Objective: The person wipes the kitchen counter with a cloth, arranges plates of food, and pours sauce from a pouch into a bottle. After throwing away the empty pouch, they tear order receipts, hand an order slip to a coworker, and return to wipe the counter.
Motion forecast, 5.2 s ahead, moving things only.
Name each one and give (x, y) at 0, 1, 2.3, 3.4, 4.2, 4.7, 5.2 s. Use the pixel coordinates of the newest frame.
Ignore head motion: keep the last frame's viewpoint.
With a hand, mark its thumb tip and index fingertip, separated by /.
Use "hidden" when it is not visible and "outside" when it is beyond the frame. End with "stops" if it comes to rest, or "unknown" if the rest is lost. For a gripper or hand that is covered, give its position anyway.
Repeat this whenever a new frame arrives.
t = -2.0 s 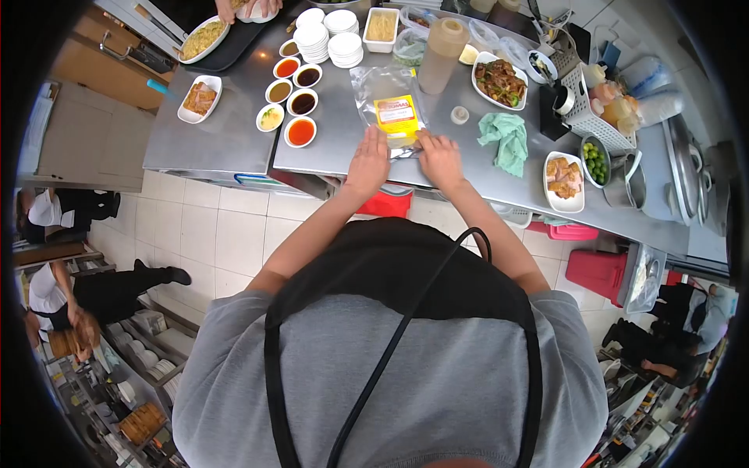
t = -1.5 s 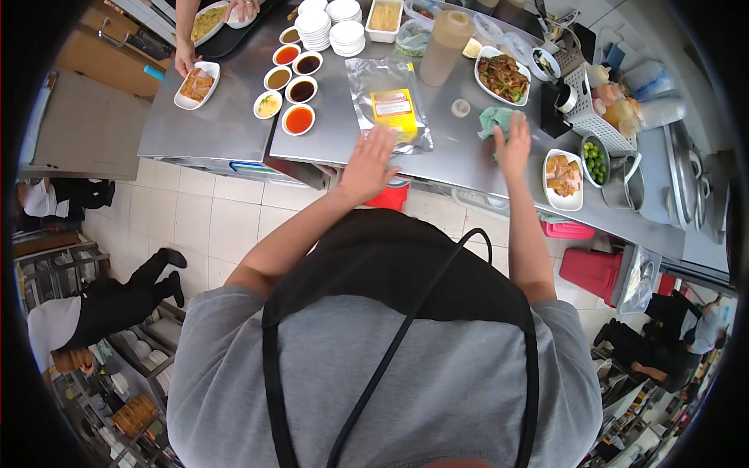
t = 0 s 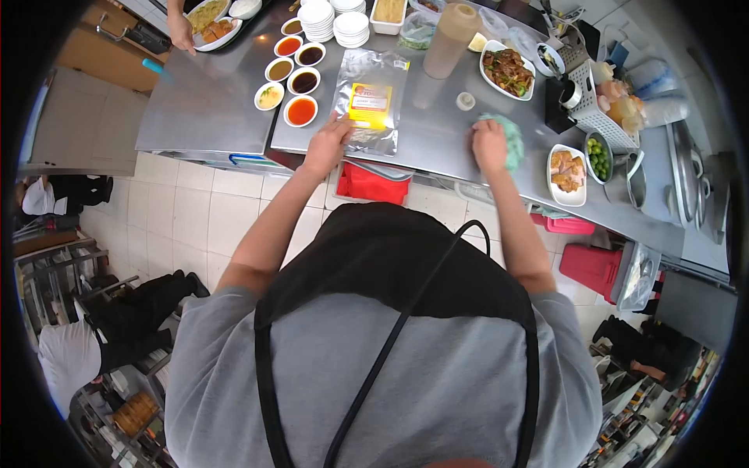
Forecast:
silver sauce pouch with yellow label: (370, 102) (388, 93) (386, 88) (385, 90) (384, 91) (388, 96) (385, 97)
green cleaning cloth: (502, 140) (509, 146) (392, 120) (385, 127) (391, 131) (383, 126) (405, 132)
left hand: (356, 136)/(359, 124) (379, 142)/(386, 131) (386, 161)/(394, 148) (380, 168)/(390, 154) (384, 168)/(393, 155) (379, 173)/(389, 159) (383, 165)/(394, 152)
right hand: (468, 134)/(466, 128) (405, 145)/(406, 131) (407, 132)/(389, 117) (385, 132)/(365, 117) (401, 148)/(389, 134) (382, 142)/(369, 133) (415, 152)/(403, 138)

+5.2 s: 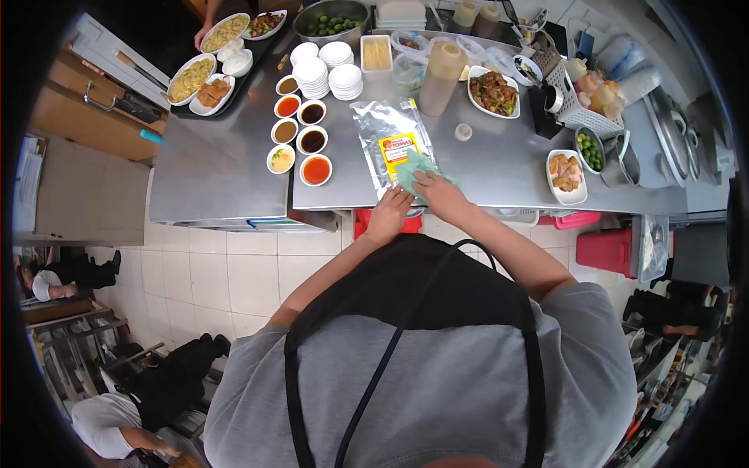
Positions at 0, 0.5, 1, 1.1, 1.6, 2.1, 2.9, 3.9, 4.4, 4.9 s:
silver sauce pouch with yellow label: (396, 146) (400, 152) (405, 163) (401, 160) (422, 84) (415, 50) (413, 46) (419, 39) (417, 42) (412, 45)
green cleaning cloth: (417, 173) (449, 151) (496, 147) stops
left hand: (404, 209)/(412, 195) (399, 208)/(406, 197) (397, 218)/(402, 210) (388, 207)/(390, 192) (410, 56)/(420, 31) (417, 24)/(433, 8) (424, 22)/(438, 12) (428, 15)/(443, 11) (437, 15)/(450, 12) (434, 14)/(451, 14)
right hand: (430, 191)/(417, 180) (452, 158)/(449, 140) (417, 154)/(415, 144) (414, 155)/(409, 137) (440, 101)/(425, 73) (434, 58)/(414, 45) (432, 51)/(421, 39) (451, 40)/(440, 39) (441, 38)/(430, 34) (442, 40)/(431, 39)

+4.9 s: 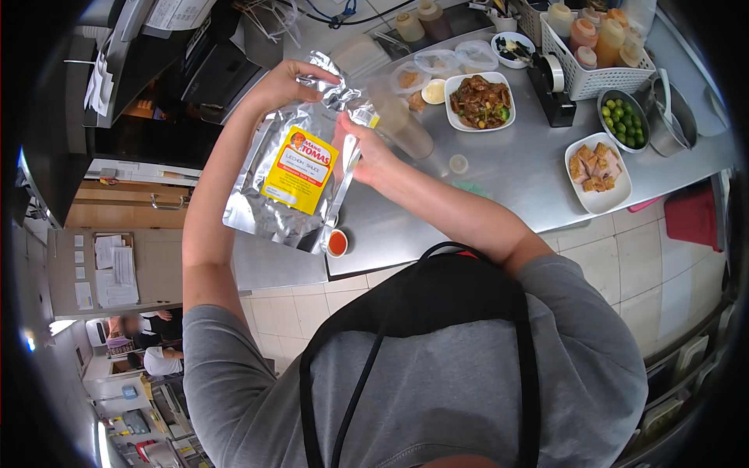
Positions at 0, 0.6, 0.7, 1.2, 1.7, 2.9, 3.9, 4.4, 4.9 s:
silver sauce pouch with yellow label: (302, 159) (305, 165) (306, 165) (304, 167) (305, 167) (309, 169) (398, 217) stops
green cleaning cloth: (469, 187) (469, 187) (469, 187) (469, 187) (469, 187) (469, 187) (403, 125) (388, 117) (448, 120)
left hand: (318, 98)/(337, 82) (322, 96)/(337, 79) (325, 94)/(338, 77) (322, 90)/(339, 76) (322, 90)/(340, 76) (336, 88)/(358, 76) (373, 158)/(352, 139) (408, 136)/(379, 107) (400, 141)/(371, 100)
right hand: (346, 113)/(339, 118) (347, 118)/(344, 116) (345, 119)/(342, 117) (351, 110)/(341, 110) (357, 100)/(342, 102) (367, 102)/(350, 111) (393, 105)/(396, 93) (390, 116)/(375, 109) (437, 101)/(437, 94)

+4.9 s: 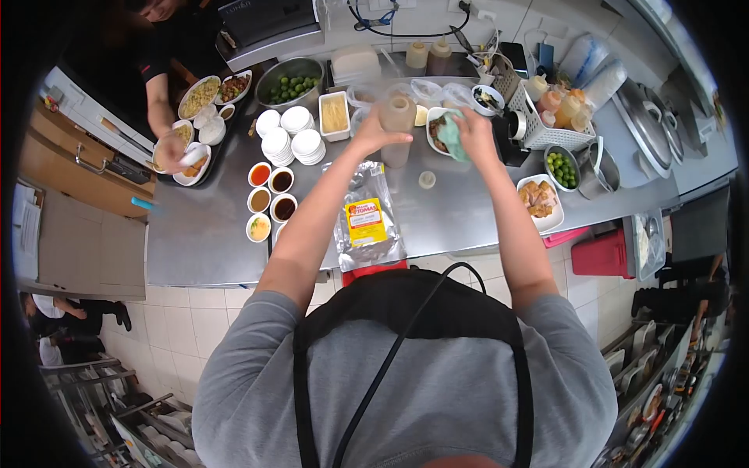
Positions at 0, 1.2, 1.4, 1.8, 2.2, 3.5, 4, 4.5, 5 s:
green cleaning cloth: (453, 136) (460, 193) (460, 193) (460, 193) (460, 193) (460, 193) (456, 193) (394, 148) (488, 227)
large translucent squeeze bottle: (397, 131) (404, 149) (404, 150) (403, 152) (404, 160) (569, 115) hidden hidden hidden
small translucent bottle cap: (427, 179) (429, 124) (406, 120) (405, 105) (403, 106) hidden hidden hidden hidden
left hand: (411, 141)/(388, 100) (417, 151)/(400, 115) (418, 152)/(400, 114) (417, 155)/(401, 116) (424, 158)/(405, 121) (591, 118)/(581, 99) (530, 64)/(517, 44) (347, 231)/(331, 226) (338, 207)/(324, 204)
right hand: (453, 118)/(454, 113) (430, 138)/(426, 124) (410, 131)/(397, 116) (395, 105)/(415, 98) (396, 131)/(404, 119) (618, 219)/(615, 214) (495, 198)/(489, 188) (409, 162)/(399, 155) (486, 239)/(490, 230)

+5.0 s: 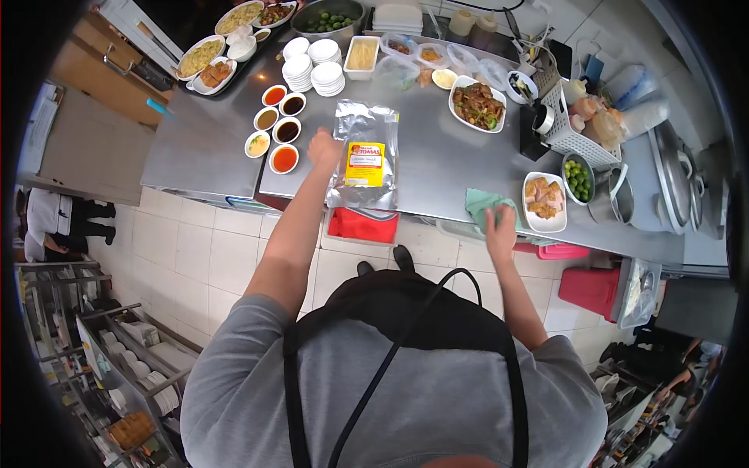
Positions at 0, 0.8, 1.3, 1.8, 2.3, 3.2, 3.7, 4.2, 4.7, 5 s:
silver sauce pouch with yellow label: (364, 158) (233, 302) (216, 355) (179, 356) (155, 307) (144, 270) (147, 271) (148, 277) (155, 290) (154, 308)
green cleaning cloth: (487, 208) (386, 208) (341, 191) (239, 139) (158, 185) (200, 131) (200, 131) (227, 82) (203, 127) (147, 191)
small brown scraps: (283, 53) (283, 53) (283, 53) (283, 53) (283, 53) (255, 58) (281, 71) (326, 96) (326, 96) hidden
left hand: (340, 142)/(328, 136) (210, 318)/(203, 319) (202, 369)/(200, 372) (170, 369)/(169, 372) (144, 315)/(142, 318) (132, 274)/(129, 275) (136, 270)/(137, 269) (140, 283)/(140, 283) (146, 298)/(145, 298) (147, 316)/(146, 317)
right hand: (480, 216)/(486, 209) (390, 212)/(378, 208) (333, 201)/(322, 199) (209, 156)/(219, 135) (157, 170)/(151, 170) (260, 60)/(262, 56) (297, 96)/(303, 88) (225, 78)/(227, 78) (189, 131)/(190, 127) (136, 179)/(135, 181)

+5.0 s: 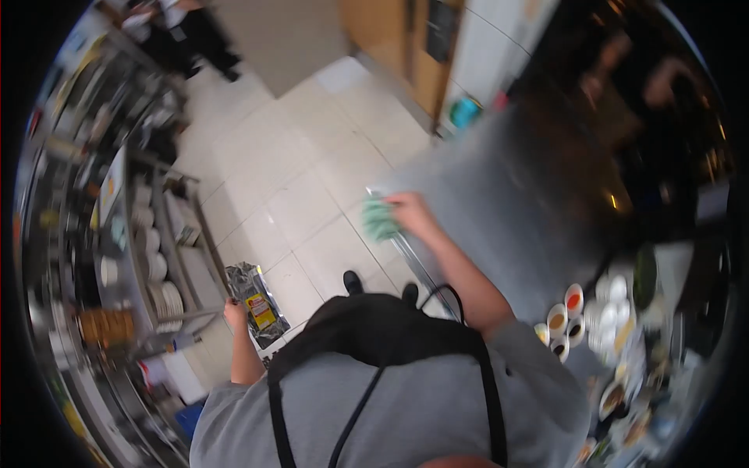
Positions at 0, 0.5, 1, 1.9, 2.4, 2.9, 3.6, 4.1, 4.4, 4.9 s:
silver sauce pouch with yellow label: (256, 305) (210, 271) (157, 175) (136, 122) (124, 127) (129, 129) hidden hidden hidden hidden
green cleaning cloth: (379, 218) (322, 167) (295, 110) (225, 73) (204, 63) (200, 78) (170, 177) (183, 225) (175, 249) (243, 338)
left hand: (238, 303)/(235, 300) (200, 276)/(198, 275) (152, 184)/(150, 184) (131, 127)/(131, 129) (116, 133)/(117, 135) (147, 122)/(145, 124) (206, 83)/(206, 81) (270, 85)/(272, 84) (245, 178)/(251, 178) (310, 175)/(315, 171)
right hand: (393, 211)/(386, 205) (315, 154)/(315, 151) (278, 99)/(284, 98) (244, 94)/(246, 93) (200, 60)/(203, 59) (195, 68)/(196, 67) (160, 168)/(162, 172) (173, 215)/(173, 223) (163, 255)/(166, 260) (229, 348)/(235, 352)

